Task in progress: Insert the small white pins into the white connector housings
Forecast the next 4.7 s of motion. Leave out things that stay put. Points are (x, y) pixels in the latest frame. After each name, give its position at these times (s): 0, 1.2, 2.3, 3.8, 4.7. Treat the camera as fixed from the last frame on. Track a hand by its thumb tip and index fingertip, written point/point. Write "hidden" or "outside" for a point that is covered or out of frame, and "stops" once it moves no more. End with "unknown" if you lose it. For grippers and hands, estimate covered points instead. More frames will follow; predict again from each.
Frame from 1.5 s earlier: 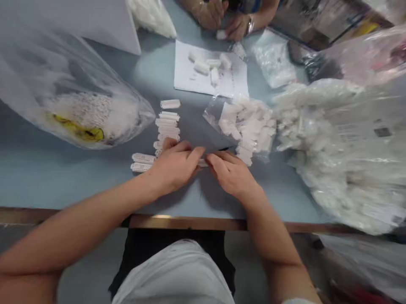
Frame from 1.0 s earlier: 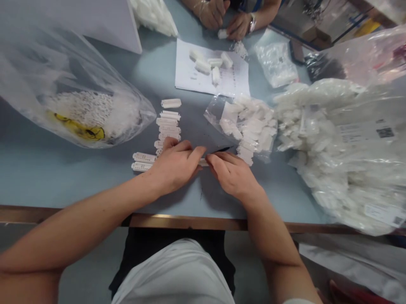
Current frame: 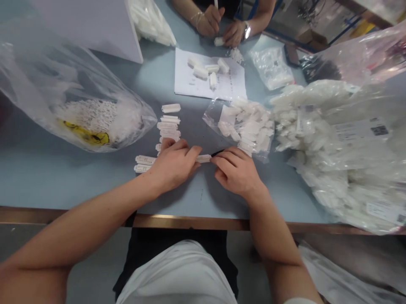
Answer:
white connector housing: (202, 159) (202, 159) (203, 162) (191, 137) (204, 161)
left hand: (198, 162)/(197, 152) (197, 162)/(198, 154) (196, 163)/(197, 159) (185, 142)/(183, 133) (196, 163)/(198, 157)
right hand: (220, 165)/(210, 162) (219, 156)/(213, 156) (213, 160)/(209, 164) (190, 159)/(191, 159) (218, 160)/(212, 162)

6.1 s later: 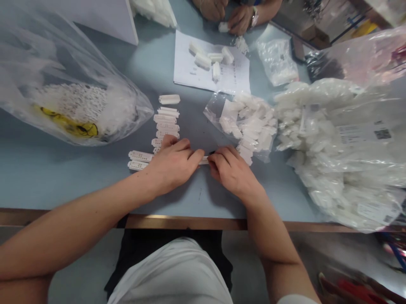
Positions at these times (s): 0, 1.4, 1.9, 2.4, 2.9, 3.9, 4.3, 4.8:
left hand: (194, 160)/(197, 156) (196, 160)/(198, 156) (196, 161)/(198, 156) (195, 161)/(197, 157) (181, 138)/(179, 136) (195, 155)/(195, 155) stops

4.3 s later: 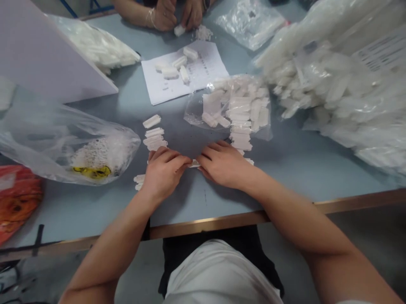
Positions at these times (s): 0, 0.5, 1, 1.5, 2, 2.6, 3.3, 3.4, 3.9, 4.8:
left hand: (188, 161)/(188, 162) (186, 162)/(188, 164) (188, 166)/(192, 165) (183, 165)/(188, 164) (184, 167)/(192, 166) (183, 165)/(188, 165) (176, 167)/(175, 173) (179, 166)/(177, 171) (172, 167)/(178, 165) (168, 152)/(173, 148)
right hand: (201, 165)/(203, 164) (203, 163)/(204, 164) (202, 163)/(204, 165) (201, 164)/(204, 164) (202, 164)/(204, 164) (202, 164)/(204, 164) (205, 165)/(207, 163) (206, 166)/(208, 164) (207, 172)/(205, 163) (201, 172)/(199, 151)

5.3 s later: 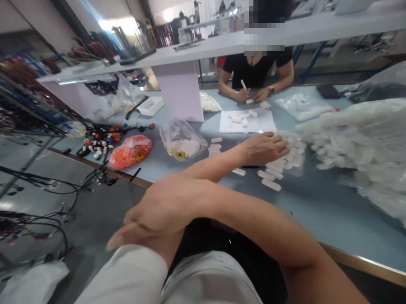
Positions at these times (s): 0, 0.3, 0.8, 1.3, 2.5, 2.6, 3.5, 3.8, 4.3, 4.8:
white connector housing: (239, 171) (239, 171) (239, 171) (237, 165) (238, 163) (238, 162) (238, 163) (237, 163) (239, 163) (241, 164)
right hand: (104, 252)/(129, 238) (196, 152)/(197, 151) (259, 138)/(254, 137) (238, 171)/(241, 169) stops

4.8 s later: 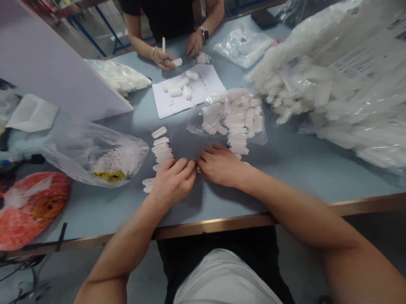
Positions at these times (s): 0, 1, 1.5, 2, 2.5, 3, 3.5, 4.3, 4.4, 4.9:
black tweezers: hidden hidden hidden hidden hidden hidden (209, 147) (202, 159) stops
right hand: (201, 166)/(203, 167) (202, 167)/(205, 167) (207, 166)/(202, 164) (208, 167)/(202, 164) (205, 171)/(203, 167) (210, 159)/(207, 159) (210, 149)/(209, 150) (198, 163)/(198, 164) stops

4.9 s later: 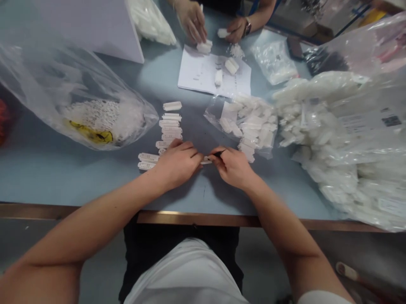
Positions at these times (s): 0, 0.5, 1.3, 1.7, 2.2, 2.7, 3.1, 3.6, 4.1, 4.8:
black tweezers: (218, 154) (218, 156) (216, 155) (218, 155) (217, 155) (215, 158) (216, 157) (218, 157) (226, 150) (229, 147)
right hand: (211, 158)/(209, 159) (212, 159)/(209, 160) (213, 159)/(211, 160) (213, 158)/(210, 158) (212, 158)/(208, 159) (210, 160)/(206, 160) (211, 159)/(207, 160) (212, 159)/(208, 160) (219, 151)/(215, 154) (228, 149)/(218, 149)

